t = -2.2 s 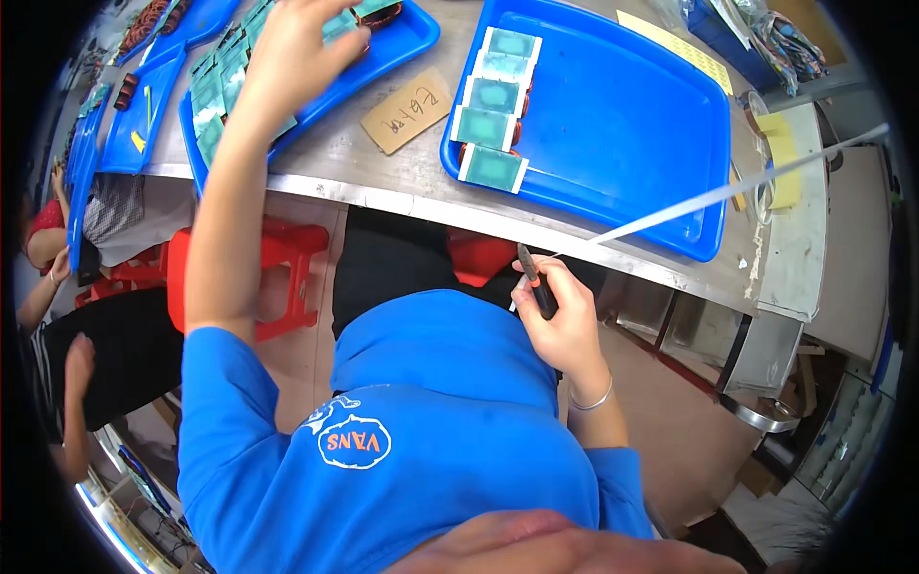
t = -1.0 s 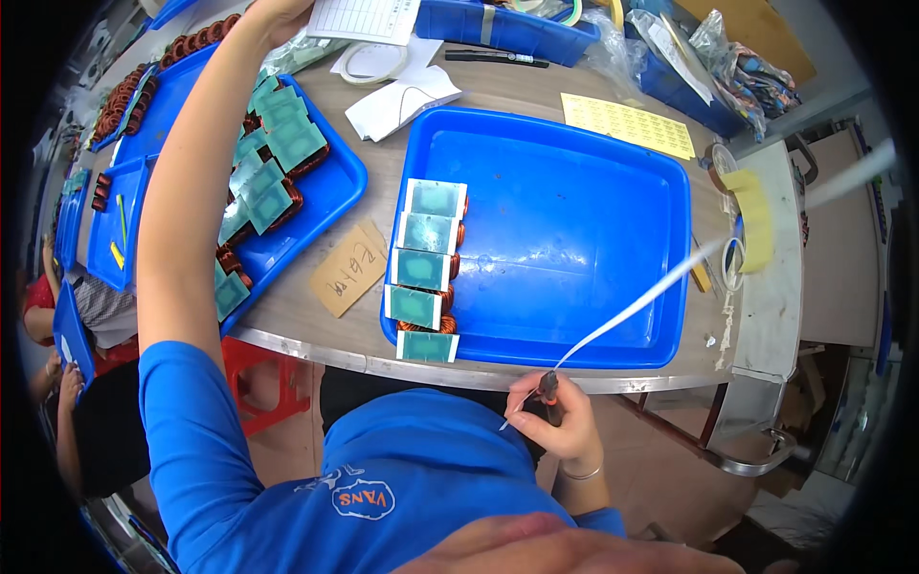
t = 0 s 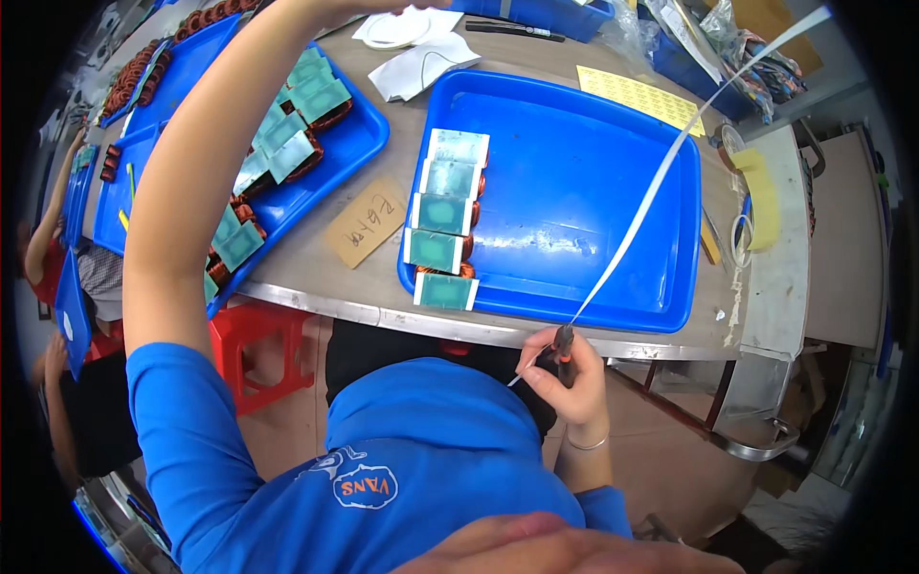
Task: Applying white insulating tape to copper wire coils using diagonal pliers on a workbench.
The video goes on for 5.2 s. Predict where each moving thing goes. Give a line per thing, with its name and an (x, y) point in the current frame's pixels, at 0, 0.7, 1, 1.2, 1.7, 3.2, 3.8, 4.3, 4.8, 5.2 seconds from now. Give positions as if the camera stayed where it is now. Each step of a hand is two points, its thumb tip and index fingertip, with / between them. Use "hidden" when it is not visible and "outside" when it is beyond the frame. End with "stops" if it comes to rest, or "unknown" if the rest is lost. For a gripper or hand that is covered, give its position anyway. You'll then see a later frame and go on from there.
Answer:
black and orange diagonal pliers: (564, 352) (567, 344) (567, 345) (573, 343) (588, 355) (568, 361) (570, 367) (579, 370) (576, 362) (485, 392)
long white tape strip: (668, 161) (670, 163) (659, 191) (654, 209) (620, 230) (597, 292) (599, 296) (624, 307) (624, 297) (555, 293)
copper coil with green base plate: (292, 155) (292, 155) (292, 155) (292, 155) (283, 177) (446, 369) (444, 369) (447, 372) (449, 369) (388, 362)
left hand: outside (412, 81)/(430, 59) (396, 43)/(388, 26) (292, 132)/(271, 120) (281, 186)/(266, 164) (449, 415)/(449, 305) (461, 411)/(450, 307) (461, 408)/(456, 312) (460, 402)/(451, 307) (423, 376)/(396, 303)
right hand: (527, 370)/(527, 340) (529, 369)/(533, 331) (532, 367)/(537, 326) (532, 367)/(547, 311) (531, 385)/(548, 321) (497, 384)/(538, 317) (494, 383)/(536, 321) (513, 367)/(553, 309) (510, 360)/(564, 301) (477, 407)/(478, 369)

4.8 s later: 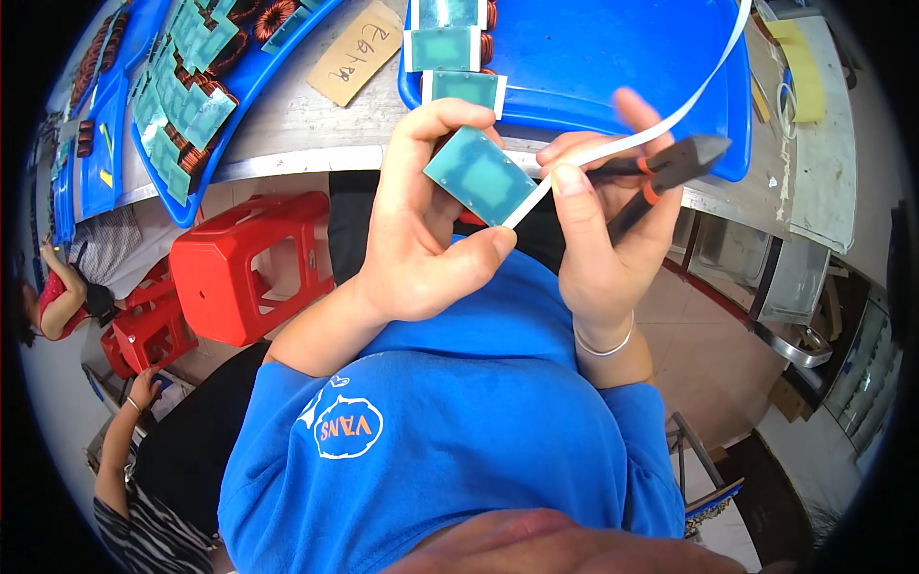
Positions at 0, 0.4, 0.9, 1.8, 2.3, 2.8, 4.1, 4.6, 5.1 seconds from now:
black and orange diagonal pliers: (653, 172) (528, 230) (519, 221) (682, 191) (708, 165) (664, 152) (636, 158) (549, 240) (543, 236)
long white tape strip: (707, 83) (624, 54) (621, 50) (713, 76) (702, 68) (673, 67) (687, 71) (645, 86) (646, 82)
copper coil with green base plate: (481, 177) (393, 157) (399, 171) (484, 235) (506, 209) (488, 192) (484, 196) (420, 185) (419, 189)
left hand: (498, 238)/(476, 101) (444, 193)/(399, 91) (456, 204)/(402, 115) (520, 280)/(531, 200) (512, 255)/(515, 139) (493, 251)/(498, 110) (491, 257)/(508, 149) (457, 218)/(444, 148) (457, 222)/(443, 159)
right hand: (565, 169)/(628, 93) (518, 255)/(518, 195) (514, 242)/(502, 183) (590, 201)/(641, 165) (636, 199)/(667, 127) (580, 190)/(616, 128) (560, 186)/(598, 126) (542, 260)/(536, 205) unknown

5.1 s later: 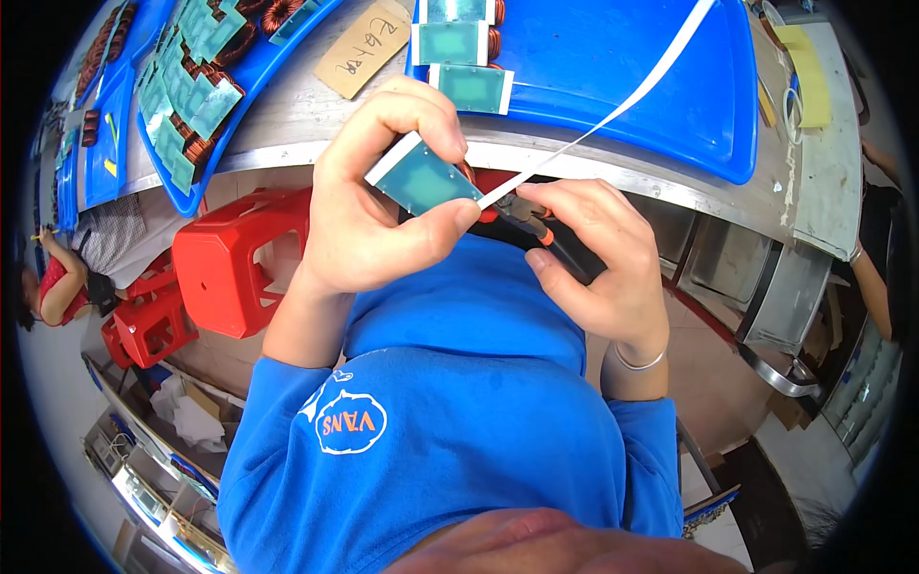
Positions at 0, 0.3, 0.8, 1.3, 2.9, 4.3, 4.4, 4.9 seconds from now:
black and orange diagonal pliers: (547, 232) (543, 229) (545, 229) (547, 226) (673, 170) (672, 235) (687, 238) (677, 223)
long white tape strip: (653, 79) (665, 90) (669, 85) (660, 80) outside (750, 103) (773, 102) (759, 100)
copper coil with green base plate: (422, 179) (417, 173) (428, 176) (429, 171) outside outside stops
left hand: (460, 214)/(447, 150) (459, 208)/(441, 143) (462, 202)/(450, 148) (468, 200)/(453, 142) outside (510, 253)/(529, 234) (434, 169)/(475, 127) (260, 31)/outside

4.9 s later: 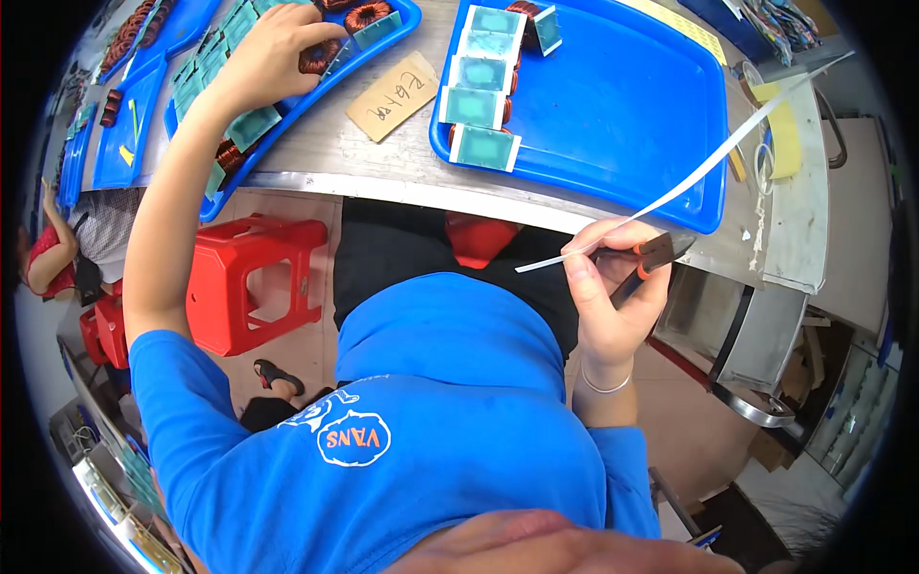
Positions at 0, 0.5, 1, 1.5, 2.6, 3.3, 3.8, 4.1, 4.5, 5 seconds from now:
black and orange diagonal pliers: (643, 261) (652, 218) (645, 215) (643, 218) (643, 228) (527, 263) (519, 261) (518, 261) (544, 256) (546, 259)
long white tape strip: (714, 158) (646, 153) (624, 160) (626, 161) (638, 161) (626, 156) (605, 144) (645, 175) (663, 163) (581, 129)
copper coil with green base plate: (322, 57) (455, 180) (500, 220) (502, 219) (496, 219) (435, 187) (435, 201) (435, 201) (433, 194) (436, 221)
left hand: (299, 61)/(340, 27) (475, 221)/(450, 103) (503, 284)/(493, 148) (487, 286)/(504, 162) (486, 272)/(508, 163) (466, 222)/(436, 122) (466, 230)/(439, 149) (470, 229)/(441, 153) (467, 231)/(440, 140) (478, 210)/(477, 208)
right hand: (570, 259)/(608, 238) (577, 243)/(618, 191) (575, 232)/(611, 183) (571, 234)/(612, 184) (564, 232)/(612, 191) (516, 287)/(521, 229) (512, 283)/(509, 227) (513, 281)/(509, 224) (531, 278)/(528, 221) (521, 284)/(533, 229)

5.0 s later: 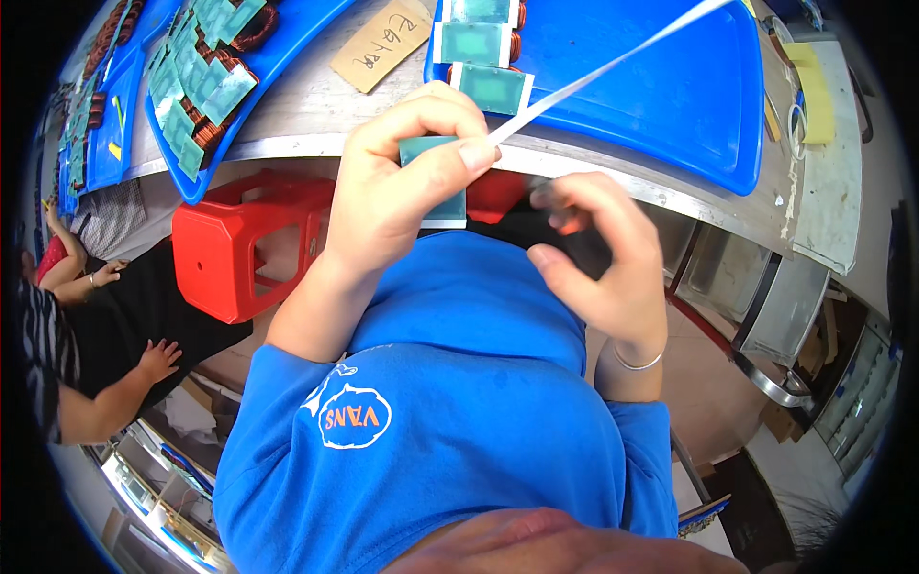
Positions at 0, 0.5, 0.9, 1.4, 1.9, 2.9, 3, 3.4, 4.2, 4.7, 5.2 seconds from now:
black and orange diagonal pliers: (569, 221) (696, 147) (763, 202) (659, 145) (538, 220) (538, 225) (537, 226) (569, 213) (741, 189) (721, 172) (679, 152)
long white tape strip: (610, 66) (660, 89) (756, 137) (621, 88) (365, 43) (364, 51) (367, 60) (398, 48) (820, 79) (758, 123) (694, 122)
copper coil with green base plate: (434, 181) (464, 210) (472, 215) (472, 254) (421, 150) (429, 163) (427, 167) (442, 165) (502, 224) (510, 180) (502, 167)
left hand: (485, 164)/(484, 163) (515, 216)/(514, 211) (511, 295)/(525, 124) (527, 230)/(522, 241) (466, 201)/(429, 68) (467, 193)/(438, 88) (467, 197)/(437, 94) (472, 205)/(465, 103) (510, 293)/(536, 168) (522, 244)/(522, 136) (508, 236)/(499, 88)
right hand: (540, 250)/(553, 186) (577, 166)/(655, 100) (660, 186)/(745, 139) (572, 187)/(645, 90) (527, 244)/(524, 181) (535, 251)/(524, 180) (533, 248)/(524, 182) (548, 233)/(552, 167) (655, 201)/(696, 121) (647, 198)/(667, 111) (606, 179)/(624, 102)

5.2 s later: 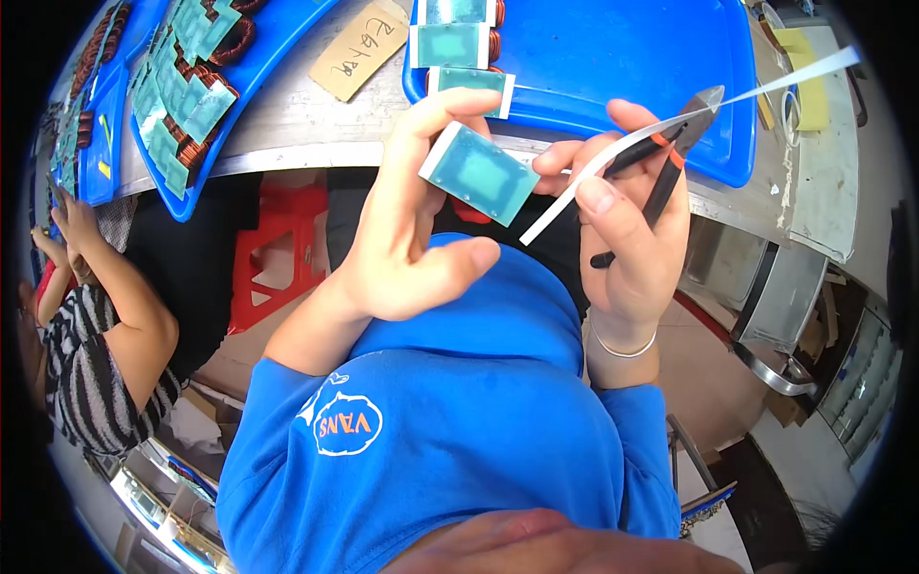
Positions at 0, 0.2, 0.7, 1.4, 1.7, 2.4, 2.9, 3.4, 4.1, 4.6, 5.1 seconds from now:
black and orange diagonal pliers: (666, 149) (660, 149) (661, 156) (655, 163) (659, 164) (543, 235) (540, 236) (649, 185) (630, 5) outside outside
long white tape strip: (682, 118) (675, 112) (678, 127) (682, 135) (684, 131) (675, 146) (684, 147) (787, 117) outside hidden hidden
copper coil with green base plate: (481, 174) (482, 184) (487, 191) (478, 194) (479, 193) (408, 177) (416, 194) (407, 56) outside outside outside
left hand: (488, 245)/(475, 91) (492, 266)/(485, 108) (487, 269)/(494, 119) (494, 255)/(496, 133) (494, 261)/(495, 134) (463, 211)/(432, 124) (464, 218)/(439, 161) (423, 84)/outside outside outside outside
right hand: (589, 181)/(608, 99) (578, 182)/(604, 101) (571, 191)/(601, 107) (565, 186)/(601, 105) (567, 185)/(604, 106) (544, 259)/(533, 195) (547, 254)/(525, 196) (601, 212)/(615, 150) (583, 27)/outside outside outside

